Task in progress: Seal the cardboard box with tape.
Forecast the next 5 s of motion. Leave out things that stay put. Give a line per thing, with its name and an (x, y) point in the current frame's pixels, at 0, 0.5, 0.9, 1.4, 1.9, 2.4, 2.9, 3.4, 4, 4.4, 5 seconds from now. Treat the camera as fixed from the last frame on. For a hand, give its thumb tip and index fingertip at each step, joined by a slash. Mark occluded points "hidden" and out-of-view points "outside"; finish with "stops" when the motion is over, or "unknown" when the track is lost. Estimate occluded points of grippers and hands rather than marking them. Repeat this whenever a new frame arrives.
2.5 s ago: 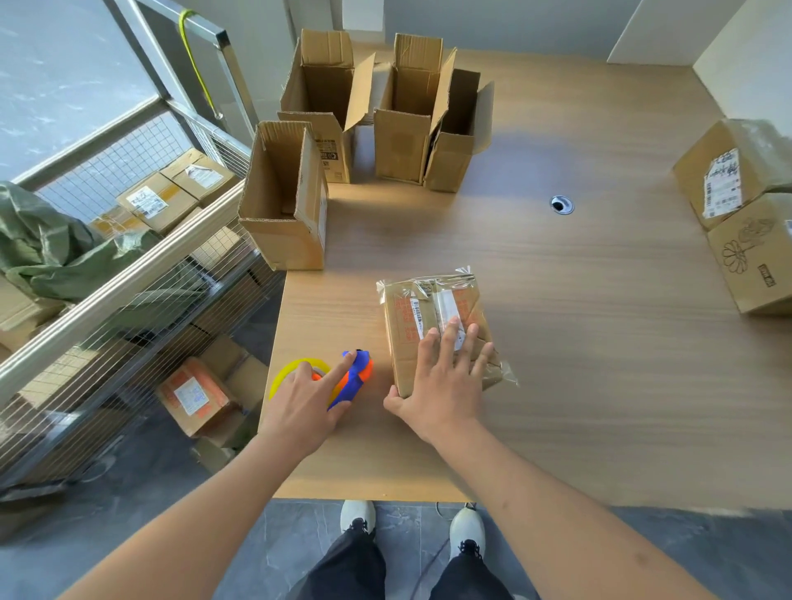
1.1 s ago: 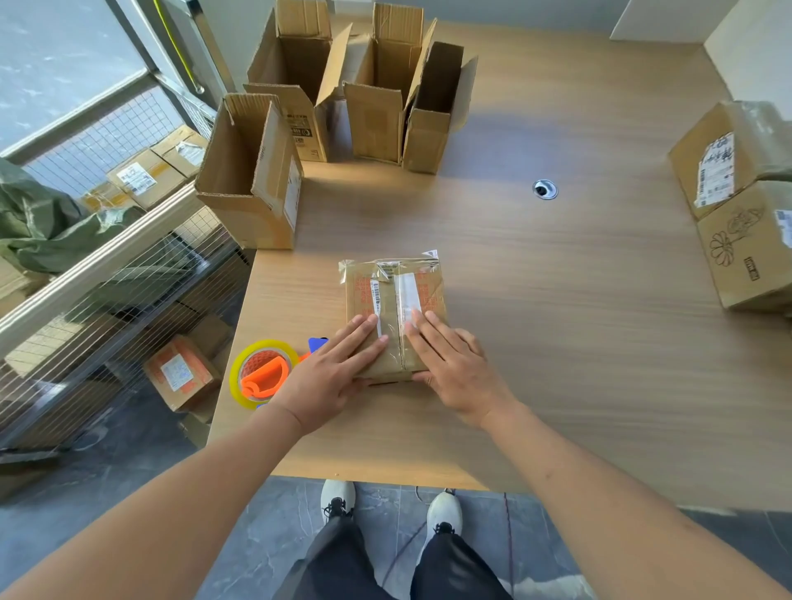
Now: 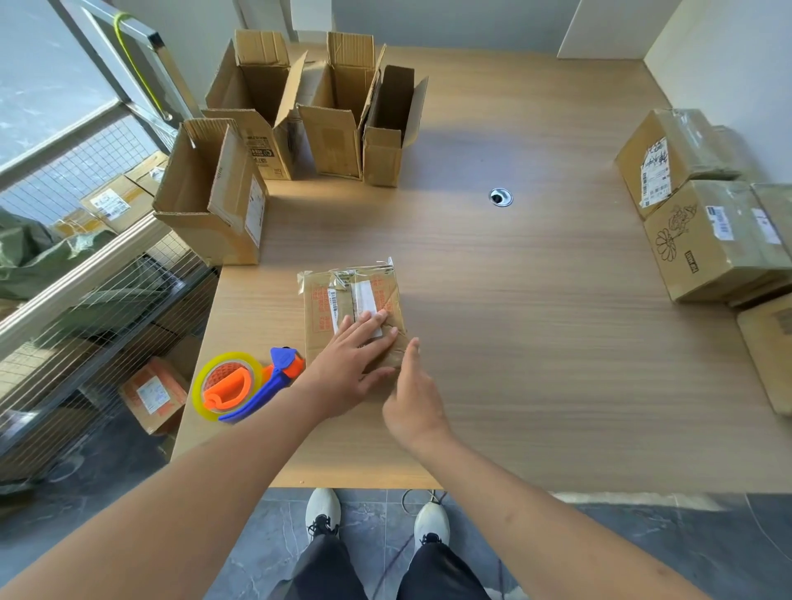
taped cardboard box with white labels and orange print: (353, 319) (352, 325) (370, 329) (396, 342) (402, 331) (402, 325) (368, 326) (368, 323) (368, 322) (378, 315) (375, 317)
left hand: (392, 363)/(392, 326) (342, 341)/(346, 303) (356, 366)/(358, 315) (329, 355)/(352, 325) (356, 372)/(367, 345) (361, 364)/(368, 348) (369, 400)/(379, 367) (345, 384)/(358, 358) (348, 379)/(355, 349) (372, 379)/(374, 341) (356, 386)/(373, 352)
right hand: (399, 384)/(419, 335) (380, 352)/(418, 324) (424, 343)/(448, 317) (369, 366)/(396, 316) (387, 365)/(395, 307) (401, 357)/(395, 299) (411, 337)/(423, 296) (368, 386)/(385, 335) (443, 369)/(398, 325) (436, 385)/(413, 316) (354, 382)/(407, 319)

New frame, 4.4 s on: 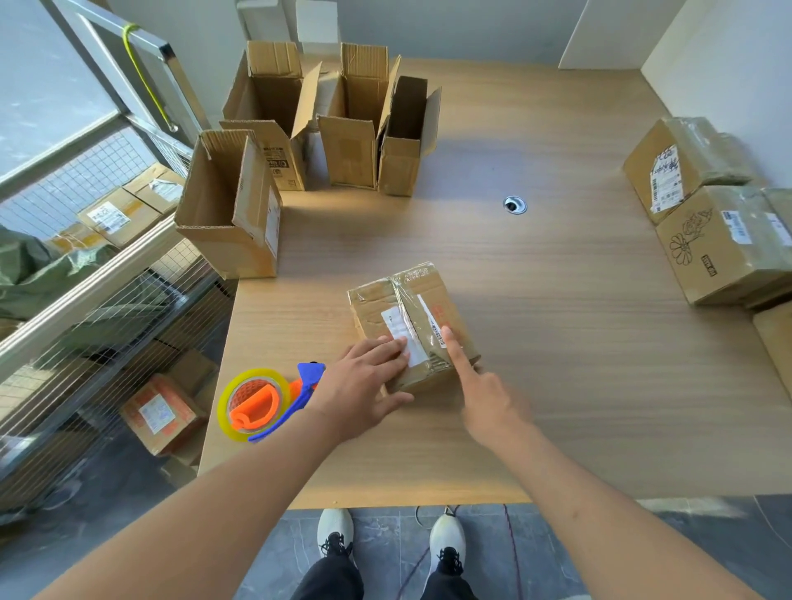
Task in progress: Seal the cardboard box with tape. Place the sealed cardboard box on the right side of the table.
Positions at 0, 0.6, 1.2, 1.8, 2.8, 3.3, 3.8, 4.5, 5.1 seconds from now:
taped cardboard box with white labels and orange print: (412, 327) (408, 330) (412, 330) (412, 328) (638, 331) outside outside (748, 350) (753, 344)
left hand: (410, 393)/(408, 354) (391, 400)/(407, 365) (361, 353)/(385, 311) (355, 346)/(379, 301) (542, 280)/(552, 209) outside outside (751, 342)/(745, 315) (774, 344)/(762, 305)
right hand: (473, 397)/(451, 327) (392, 397)/(440, 330) (377, 384)/(422, 304) (370, 369)/(420, 291) (596, 371)/(780, 293) outside outside (786, 361)/outside outside

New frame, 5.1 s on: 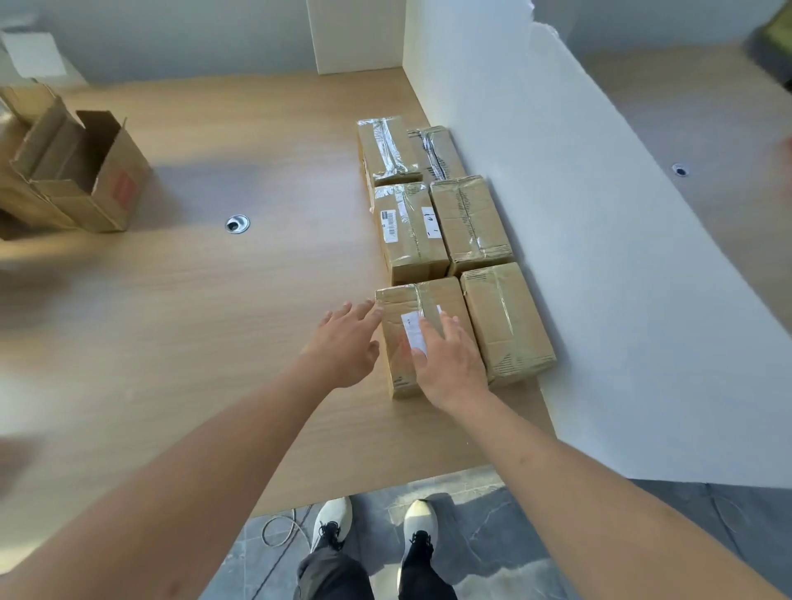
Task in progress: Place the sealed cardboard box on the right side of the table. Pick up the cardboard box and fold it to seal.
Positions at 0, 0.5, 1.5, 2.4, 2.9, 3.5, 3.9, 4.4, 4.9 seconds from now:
narrow plain brown cardboard box: outside outside outside outside outside (20, 321) (87, 341) (86, 344) (100, 350)
left hand: (373, 342)/(377, 304) (300, 294)/(285, 246) outside outside outside outside outside outside outside
right hand: (417, 344)/(426, 313) (338, 279)/(349, 249) outside outside outside outside (51, 336)/(49, 314) (48, 330)/(22, 315) (20, 317)/(39, 312)

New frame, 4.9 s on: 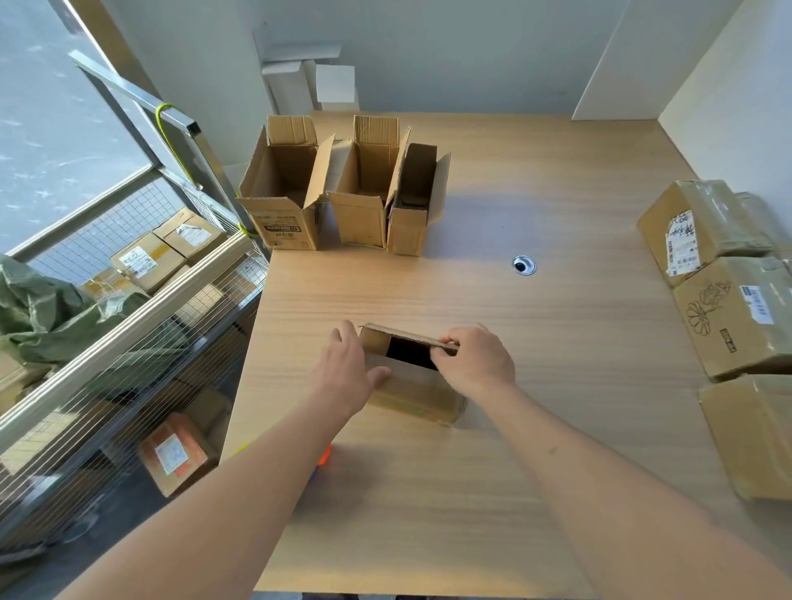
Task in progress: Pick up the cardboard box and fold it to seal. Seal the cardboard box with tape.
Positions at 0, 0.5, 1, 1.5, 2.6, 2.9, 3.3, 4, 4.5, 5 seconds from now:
blue and orange tape dispenser with yellow roll: (319, 458) (319, 458) (277, 467) (273, 417) (331, 391) (332, 391) (332, 390) (327, 402) stops
narrow plain brown cardboard box: (412, 374) (385, 384) (378, 388) (364, 410) (391, 424) (388, 422) (385, 421) (381, 425) (387, 423) (387, 423)
left hand: (388, 367)/(355, 335) (350, 373)/(345, 341) (301, 491)/(287, 429) (283, 460)/(267, 392) (321, 428)/(370, 382) (320, 426)/(369, 381) (318, 427)/(368, 380) (347, 429)/(358, 382) stops
right hand: (436, 347)/(437, 342) (406, 380)/(400, 350) (406, 382)/(396, 354) (388, 403)/(380, 371) (385, 408)/(387, 403) (384, 399)/(389, 401) (386, 389)/(389, 394) (413, 396)/(407, 402) (453, 404)/(451, 409) (451, 400)/(449, 404)

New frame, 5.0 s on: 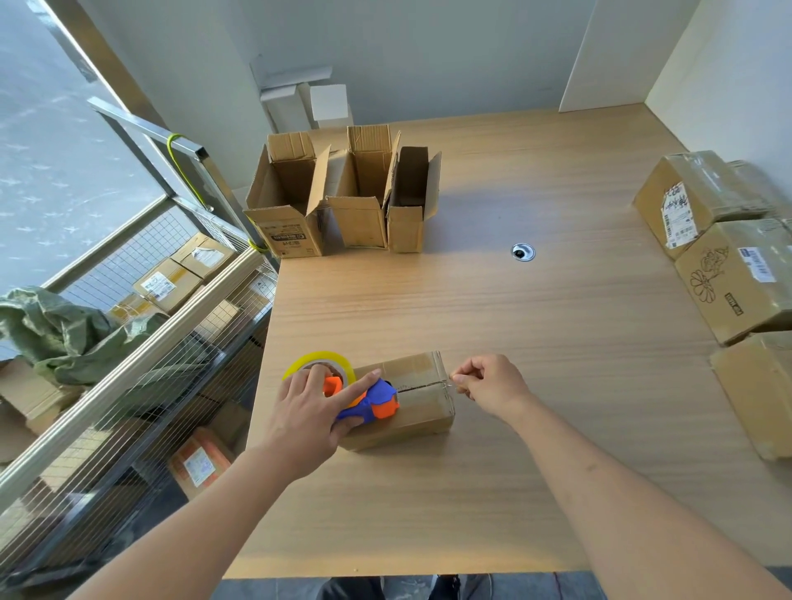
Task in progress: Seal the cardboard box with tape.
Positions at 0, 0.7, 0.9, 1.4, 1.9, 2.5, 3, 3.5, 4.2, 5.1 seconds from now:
blue and orange tape dispenser with yellow roll: (339, 391) (340, 391) (340, 390) (339, 391) (345, 417) (256, 427) (255, 429) (254, 432) (242, 431) (260, 408)
narrow plain brown cardboard box: (396, 401) (398, 399) (399, 400) (395, 403) (389, 403) (376, 398) (368, 401) (370, 393) (375, 389) (376, 388)
left hand: (358, 415)/(370, 364) (359, 412)/(371, 363) (360, 413)/(372, 364) (361, 413)/(373, 364) (357, 402)/(374, 365) (273, 406)/(291, 390) (271, 410)/(288, 395) (269, 416)/(290, 386) (257, 411)/(280, 387) (267, 397)/(280, 359)
right hand: (458, 380)/(456, 383) (449, 377)/(449, 380) (451, 372)/(451, 372) (412, 366)/(416, 338) (412, 367)/(419, 339) (405, 370)/(419, 339) (319, 386)/(368, 345) (323, 386)/(366, 343) (324, 385)/(364, 343) (338, 418)/(336, 350)

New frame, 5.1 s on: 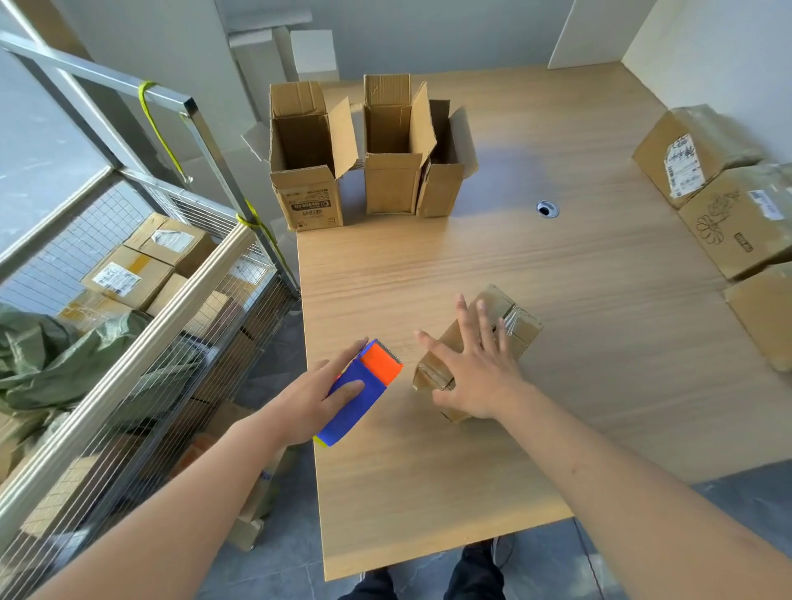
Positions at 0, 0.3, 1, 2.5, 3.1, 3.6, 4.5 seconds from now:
blue and orange tape dispenser with yellow roll: (356, 393) (372, 385) (447, 390) (419, 450) (420, 441) (398, 467) (392, 442)
narrow plain brown cardboard box: (476, 354) (463, 349) (467, 357) (467, 357) (458, 356) (451, 354) (449, 346)
left hand: (362, 380)/(367, 337) (368, 398)/(389, 344) (436, 416)/(466, 356) (420, 420)/(444, 384) (421, 413)/(444, 378) (395, 444)/(420, 408) (387, 414)/(403, 382)
right hand: (435, 391)/(422, 321) (455, 401)/(444, 331) (478, 370)/(479, 366) (523, 370)/(526, 378) (484, 373)/(469, 337) (464, 396)/(450, 356) (454, 406)/(446, 351)

